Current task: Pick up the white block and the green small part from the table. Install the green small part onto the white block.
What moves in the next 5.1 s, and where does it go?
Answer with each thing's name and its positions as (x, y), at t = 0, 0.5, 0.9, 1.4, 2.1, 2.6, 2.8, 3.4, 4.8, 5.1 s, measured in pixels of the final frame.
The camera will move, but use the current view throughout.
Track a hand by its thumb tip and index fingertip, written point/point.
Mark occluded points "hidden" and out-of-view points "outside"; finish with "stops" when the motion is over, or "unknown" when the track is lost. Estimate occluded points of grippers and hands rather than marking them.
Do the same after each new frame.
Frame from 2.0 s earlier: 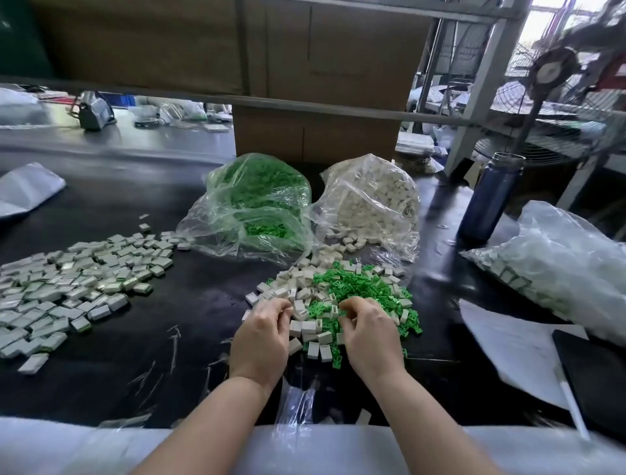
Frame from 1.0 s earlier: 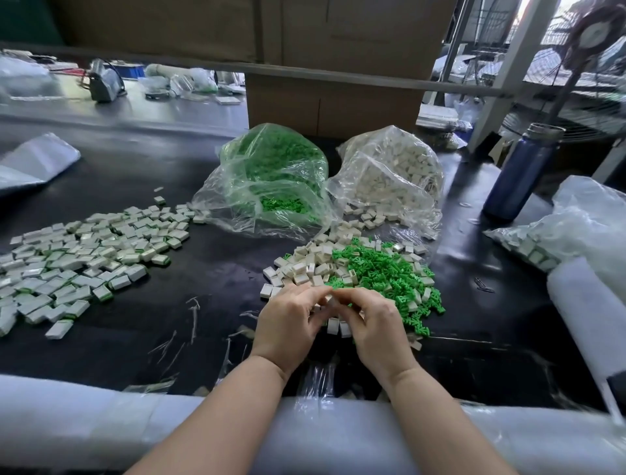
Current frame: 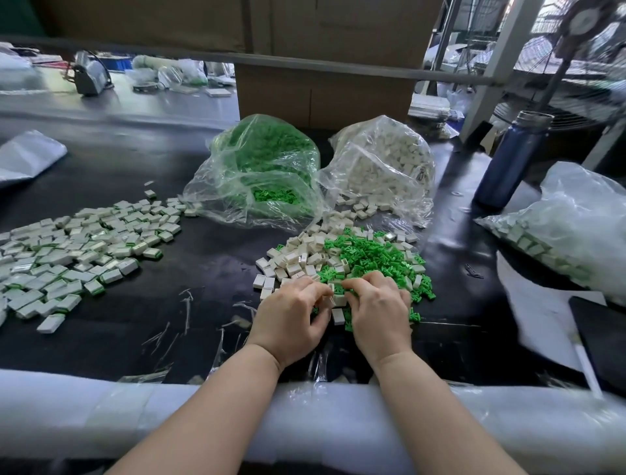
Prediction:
left hand: (329, 302)/(333, 288) (328, 298)/(332, 280) (324, 306)/(324, 300) (329, 293)/(328, 284) (329, 292)/(329, 279) (332, 303)/(332, 285) stops
right hand: (347, 286)/(339, 276) (352, 289)/(345, 282) (355, 287)/(345, 279) (351, 280)/(342, 266) (342, 288)/(339, 282) (337, 293)/(338, 288) (338, 293)/(338, 291) (337, 294)/(335, 297) (335, 295)/(335, 296) (332, 297)/(332, 296)

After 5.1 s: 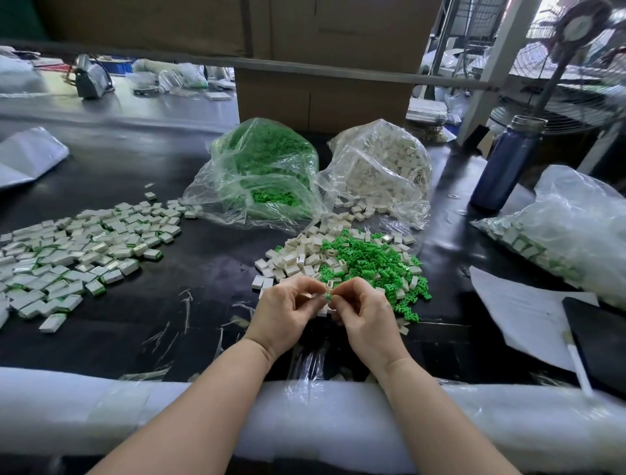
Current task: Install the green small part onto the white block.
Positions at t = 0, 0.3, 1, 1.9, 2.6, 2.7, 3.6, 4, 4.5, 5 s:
white block: (322, 298) (324, 294) (327, 301) (329, 313) (328, 299) (328, 299) (331, 308) (331, 306) (331, 304) hidden
small green part: (328, 296) (330, 294) (330, 297) (332, 316) (329, 303) hidden hidden hidden (330, 300) hidden
left hand: (325, 298)/(327, 289) (328, 294)/(330, 290) (328, 299)/(332, 295) (330, 312)/(337, 311) (333, 301)/(335, 296) (333, 298)/(335, 298) (329, 311)/(336, 311) (332, 303)/(339, 298) (331, 303)/(334, 298) (340, 307)/(341, 298)
right hand: (330, 297)/(329, 296) (331, 295)/(330, 294) (332, 295)/(330, 294) (333, 313)/(335, 309) (336, 294)/(336, 296) (335, 293)/(335, 303) (327, 307)/(331, 318) (330, 300)/(334, 304) (330, 289)/(325, 294) (328, 295)/(316, 301)

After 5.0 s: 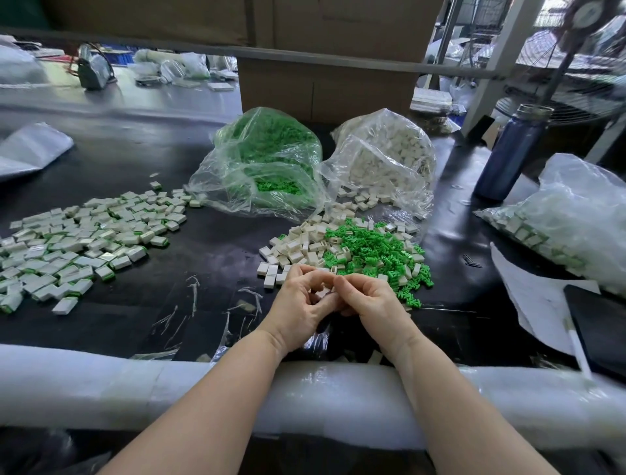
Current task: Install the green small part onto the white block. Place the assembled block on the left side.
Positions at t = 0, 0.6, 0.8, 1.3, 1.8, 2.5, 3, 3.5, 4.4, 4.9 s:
white block: hidden hidden hidden hidden hidden (333, 285) (332, 282) (301, 279) (248, 275) (248, 275)
small green part: hidden hidden hidden hidden hidden (333, 281) (332, 280) (302, 281) (251, 282) (251, 282)
left hand: (343, 292)/(344, 284) (343, 297)/(347, 290) (340, 299)/(346, 291) (341, 301)/(347, 292) (338, 300)/(345, 292) (335, 285)/(337, 283) (332, 285)/(337, 276) (259, 275)/(254, 263) (326, 290)/(320, 282) (321, 289)/(331, 273)
right hand: (331, 280)/(320, 286) (329, 286)/(320, 287) (329, 288)/(322, 291) (331, 288)/(324, 295) (330, 287)/(322, 290) (337, 281)/(332, 277) (340, 278)/(344, 280) (362, 277)/(363, 279) (344, 284)/(348, 279) (352, 283)/(346, 277)

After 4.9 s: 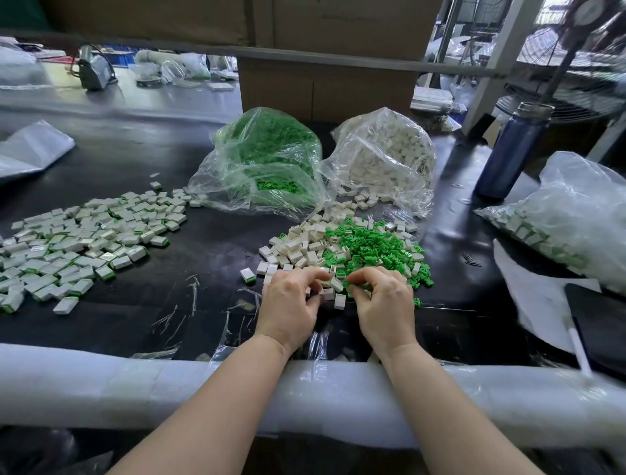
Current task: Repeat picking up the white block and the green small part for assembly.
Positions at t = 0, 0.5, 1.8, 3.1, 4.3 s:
white block: (316, 288) (320, 280) (327, 290) (336, 289) (334, 292)
small green part: (346, 285) hidden (332, 287) (335, 286) (333, 292)
left hand: (320, 288)/(330, 273) (323, 279)/(326, 274) (327, 290)/(331, 284) (339, 297)/(337, 284) (342, 298)/(334, 294)
right hand: (352, 282)/(346, 276) (341, 286)/(330, 279) (335, 283)/(333, 285) (339, 283)/(329, 285) (334, 287)/(329, 292)

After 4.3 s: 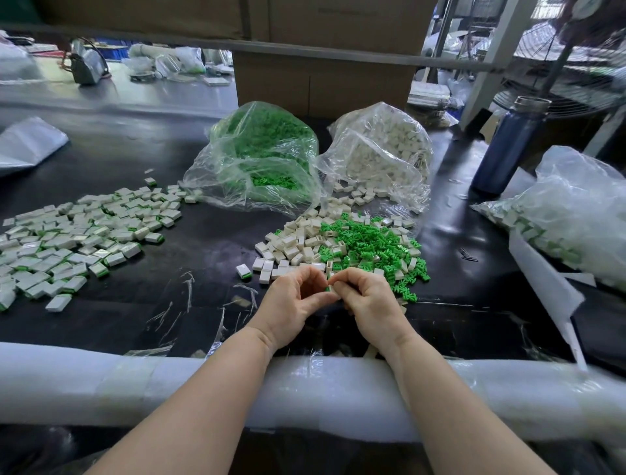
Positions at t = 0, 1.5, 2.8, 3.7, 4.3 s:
white block: (330, 288) hidden (251, 273) stops
small green part: (329, 288) hidden (250, 280) stops
white block: hidden (303, 286) (321, 282) (326, 291) (328, 301)
left hand: (338, 294)/(331, 289) (282, 263)/(281, 255) (323, 282)/(321, 276) (328, 289)/(334, 283) (331, 300)/(336, 297)
right hand: (331, 282)/(325, 287) (342, 272)/(337, 268) (338, 280)/(338, 276) (331, 288)/(330, 283) (330, 301)/(335, 293)

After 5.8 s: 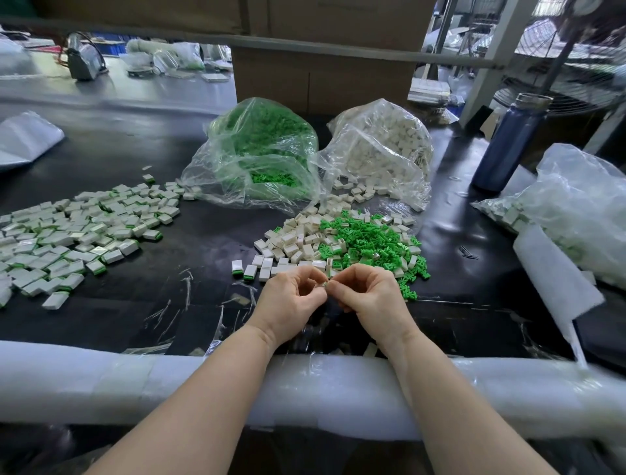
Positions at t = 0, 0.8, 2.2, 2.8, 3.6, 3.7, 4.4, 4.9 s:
white block: (323, 285) hidden (326, 276) (289, 271) (241, 264) stops
small green part: (326, 283) hidden (328, 275) (290, 273) (242, 269) stops
white block: hidden hidden hidden (307, 280) (310, 282) (311, 279) (330, 291) (327, 289)
left hand: (323, 289)/(330, 288) (332, 296)/(343, 287) (327, 279)/(328, 276) (248, 268)/(243, 257) (313, 279)/(306, 272) (313, 276)/(309, 272) (334, 293)/(334, 283) (333, 291)/(333, 282)
right hand: (322, 283)/(328, 288) (326, 283)/(318, 287) (330, 270)/(333, 273) (355, 268)/(357, 276) (348, 277)/(346, 273) (349, 277)/(347, 272) (355, 263)/(355, 266) (342, 275)/(334, 259)

